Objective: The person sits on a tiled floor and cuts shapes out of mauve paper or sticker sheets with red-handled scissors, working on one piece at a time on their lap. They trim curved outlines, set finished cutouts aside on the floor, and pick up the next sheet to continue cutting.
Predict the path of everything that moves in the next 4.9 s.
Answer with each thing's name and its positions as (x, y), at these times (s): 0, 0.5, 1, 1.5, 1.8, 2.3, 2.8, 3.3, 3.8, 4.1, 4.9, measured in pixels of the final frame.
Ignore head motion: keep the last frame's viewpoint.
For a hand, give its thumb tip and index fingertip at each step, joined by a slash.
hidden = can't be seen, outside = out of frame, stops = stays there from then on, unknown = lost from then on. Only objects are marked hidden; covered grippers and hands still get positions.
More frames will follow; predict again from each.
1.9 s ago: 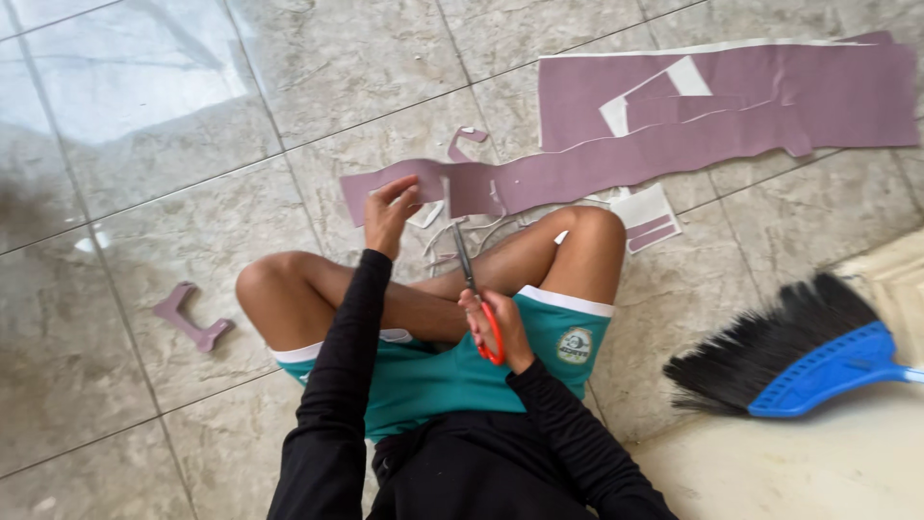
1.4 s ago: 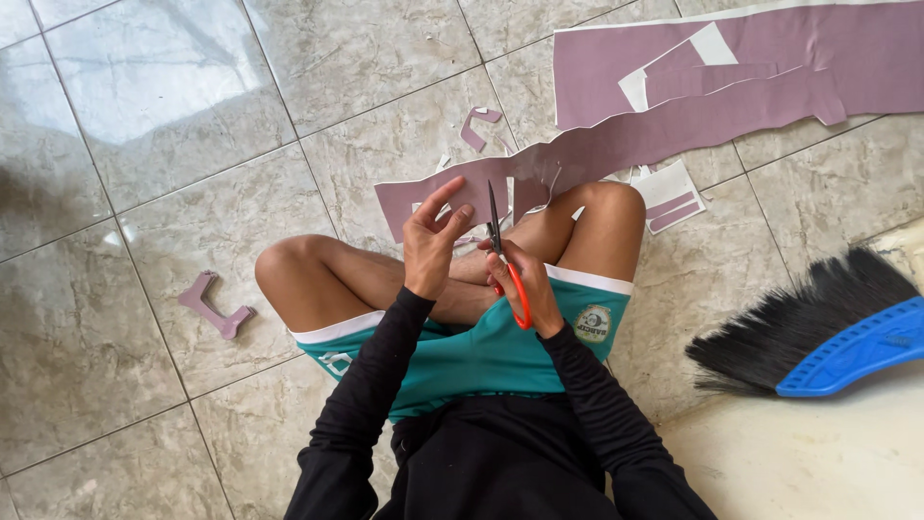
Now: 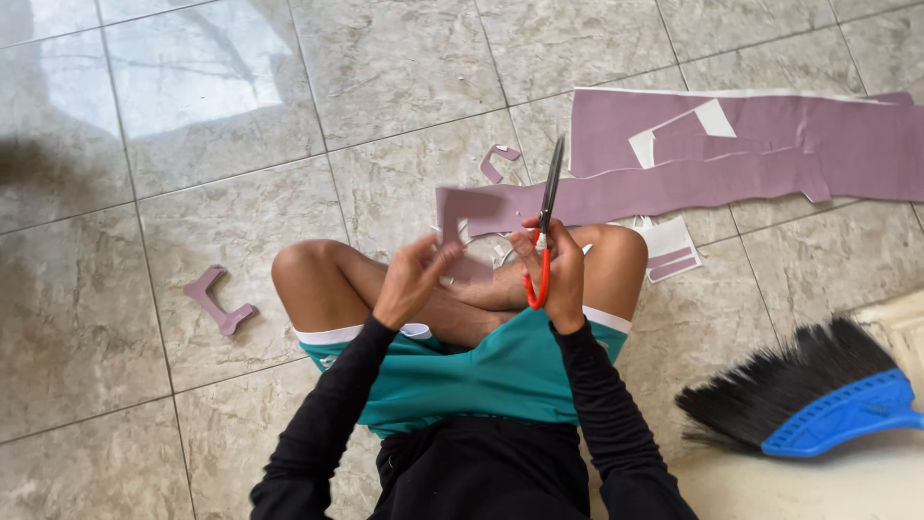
red-handled scissors: (543, 231) (497, 273) (504, 279) (487, 288) (483, 284) (491, 285) (494, 283) (499, 281) (491, 284) (492, 286) (497, 294)
U-shaped mauve cutout: (455, 231) (394, 192) (399, 195) (422, 164) (450, 176) (461, 178) (483, 206) (471, 196) (456, 206) (456, 213) (472, 242)
left hand: (462, 249)/(460, 243) (431, 216)/(427, 201) (441, 223)/(435, 206) (408, 203)/(395, 166) (429, 222)/(422, 177) (436, 227)/(430, 182) (449, 236)/(453, 217) (454, 240)/(453, 231) (452, 229)/(448, 196) (456, 233)/(449, 198) (463, 247)/(456, 213)
right hand: (516, 242)/(525, 231) (489, 274)/(474, 265) (484, 281)/(485, 287) (471, 287)/(466, 286) (466, 288)/(458, 275) (470, 288)/(475, 289) (475, 284)/(462, 281) (483, 280)/(466, 284) (477, 285)/(462, 287) (474, 278)/(472, 294) (478, 281)/(466, 277)

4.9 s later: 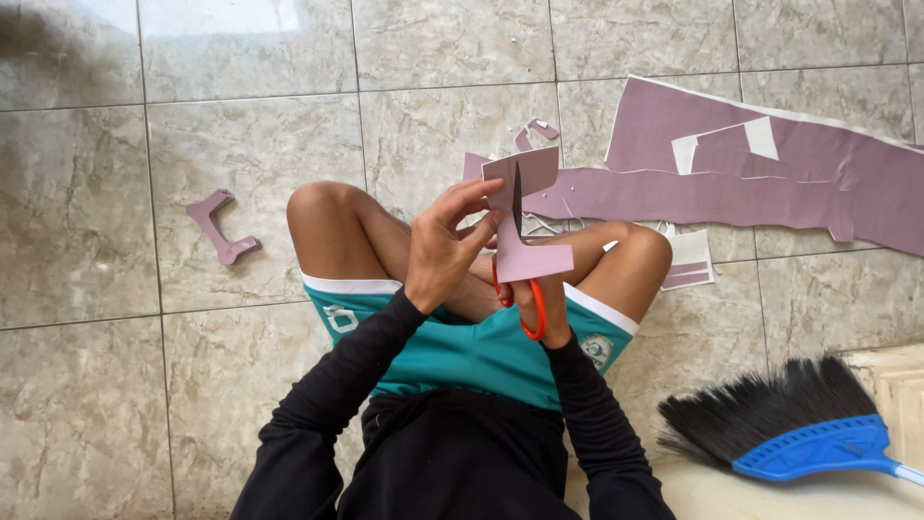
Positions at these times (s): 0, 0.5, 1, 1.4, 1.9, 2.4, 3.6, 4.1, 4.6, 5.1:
red-handled scissors: (520, 274) (517, 267) (524, 260) (516, 249) (518, 246) (516, 262) (525, 255) (560, 236) (507, 255) (511, 249)
U-shaped mauve cutout: (507, 217) (498, 229) (524, 252) (550, 223) (556, 226) (447, 247) (473, 259) (482, 288) (428, 274) (435, 237)
left hand: (496, 220)/(497, 183) (483, 188)/(487, 164) (487, 205)/(489, 187) (490, 208)/(486, 188) (492, 207)/(489, 188) (458, 191)/(448, 185) (481, 203)/(477, 197) (483, 230)/(491, 233) (460, 261)/(465, 267) (466, 239)/(462, 217)
right hand: (504, 258)/(491, 252) (504, 271)/(486, 264) (512, 262)/(486, 259) (511, 250)/(485, 255) (508, 248)/(492, 266) (499, 265)/(494, 260) (523, 259)/(503, 269) (528, 253)/(530, 236) (474, 264)/(480, 251) (478, 254)/(481, 241)

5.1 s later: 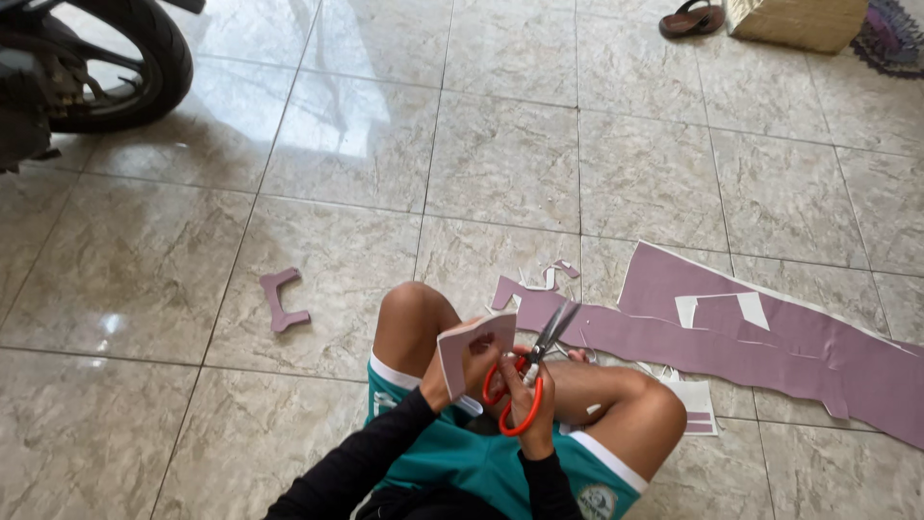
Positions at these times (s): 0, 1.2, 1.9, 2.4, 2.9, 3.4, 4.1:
U-shaped mauve cutout: (471, 338) (472, 287) (488, 321) (494, 332) (496, 337) (488, 301) (525, 292)
left hand: (498, 344)/(497, 325) (508, 309)/(498, 266) (518, 324)/(517, 302) (522, 334)/(514, 317) (528, 341)/(521, 320) (514, 332)/(513, 301) (508, 323)/(516, 283)
right hand: (505, 360)/(508, 350) (518, 366)/(508, 358) (529, 369)/(513, 363) (532, 373)/(510, 372) (531, 365)/(518, 370) (532, 376)/(518, 371) (527, 374)/(516, 355)

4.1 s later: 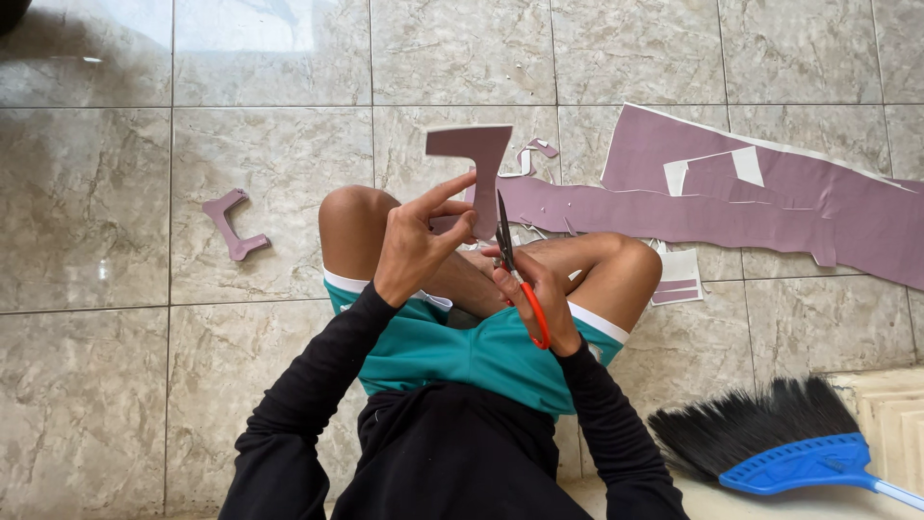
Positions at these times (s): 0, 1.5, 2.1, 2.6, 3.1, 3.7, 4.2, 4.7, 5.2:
red-handled scissors: (513, 270) (516, 271) (510, 272) (507, 270) (507, 270) (509, 272) (498, 257) (485, 269) (492, 255)
U-shaped mauve cutout: (485, 181) (497, 203) (497, 258) (500, 260) (490, 267) (481, 249) (453, 244) (432, 225) (446, 243)
left hand: (470, 219)/(473, 171) (488, 236)/(488, 199) (480, 229)/(481, 205) (484, 231)/(483, 206) (482, 237)/(471, 189) (473, 241)/(449, 204) (480, 229)/(475, 193) (455, 208)/(446, 174) (475, 225)/(466, 189)
right hand: (497, 271)/(486, 251) (501, 269)/(488, 277) (486, 276)/(478, 263) (488, 272)/(475, 280) (497, 270)/(484, 265) (493, 270)/(484, 275) (485, 253)/(470, 240) (483, 269)/(459, 258) (479, 255)/(468, 240)

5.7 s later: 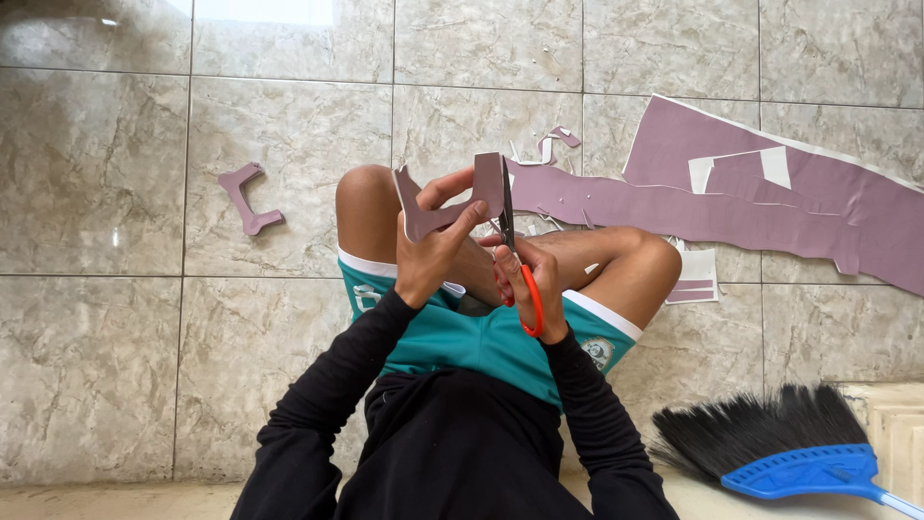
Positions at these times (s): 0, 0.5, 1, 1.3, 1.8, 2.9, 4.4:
red-handled scissors: (513, 251) (517, 262) (521, 260) (520, 254) (509, 244) (385, 281) (608, 247)
long mauve strip: (689, 217) (689, 217) (689, 217) (689, 217) (689, 217) (689, 217) (669, 222)
U-shaped mauve cutout: (450, 215) (449, 207) (460, 221) (467, 226) (448, 225) (234, 197) (255, 201)
left hand: (482, 207)/(474, 173) (476, 198)/(484, 179) (486, 214)/(492, 198) (491, 216)/(494, 196) (472, 224)/(463, 198) (254, 190)/(209, 144) (532, 183)/(502, 176)
right hand: (502, 245)/(480, 244) (500, 261)/(491, 260) (513, 257)/(486, 256) (514, 250)/(486, 257) (506, 243)/(484, 260) (373, 284)/(373, 301) (623, 251)/(579, 247)

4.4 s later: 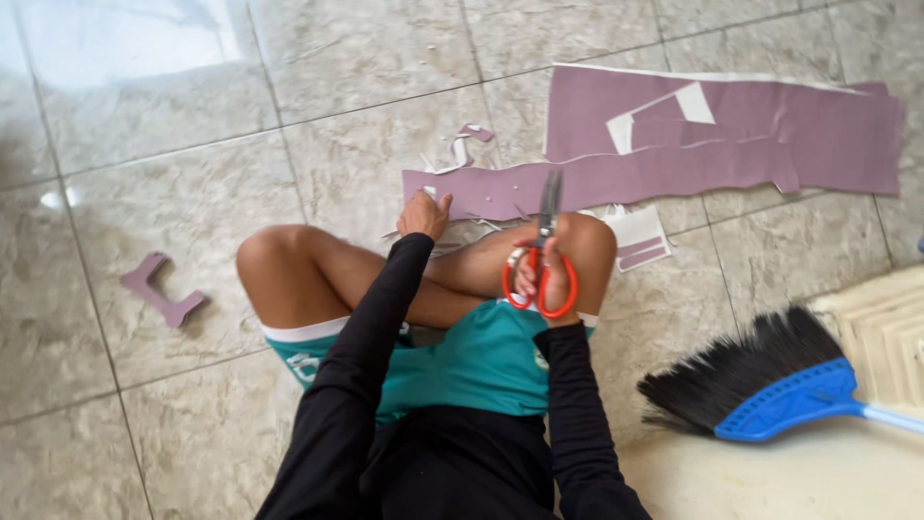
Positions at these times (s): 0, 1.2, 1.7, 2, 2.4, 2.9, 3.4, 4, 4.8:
red-handled scissors: (544, 240) (529, 261) (496, 256) (492, 294) (487, 285) (487, 275) (486, 267) (472, 282) (491, 278)
long mauve strip: (614, 179) (589, 177) (589, 186) (583, 187) (587, 192) (589, 194) (599, 200) (608, 234) (608, 234)
mauve sheet piece with hooked tab: hidden hidden hidden hidden hidden hidden hidden (419, 167) (461, 172)
left hand: (455, 190)/(425, 190) (448, 171)/(465, 175) (458, 194)/(466, 203) (457, 185)/(457, 185) (450, 208)/(452, 200) (460, 223)/(463, 218) (462, 226)/(466, 231) (425, 207)/(428, 202) (446, 223)/(441, 198)
right hand: (559, 241)/(516, 246) (510, 259)/(509, 258) (475, 252)/(488, 246) (478, 295)/(480, 294) (488, 290)/(468, 301) (492, 280)/(470, 288) (485, 267)/(465, 268) (479, 284)/(456, 289) (482, 282)/(481, 303)

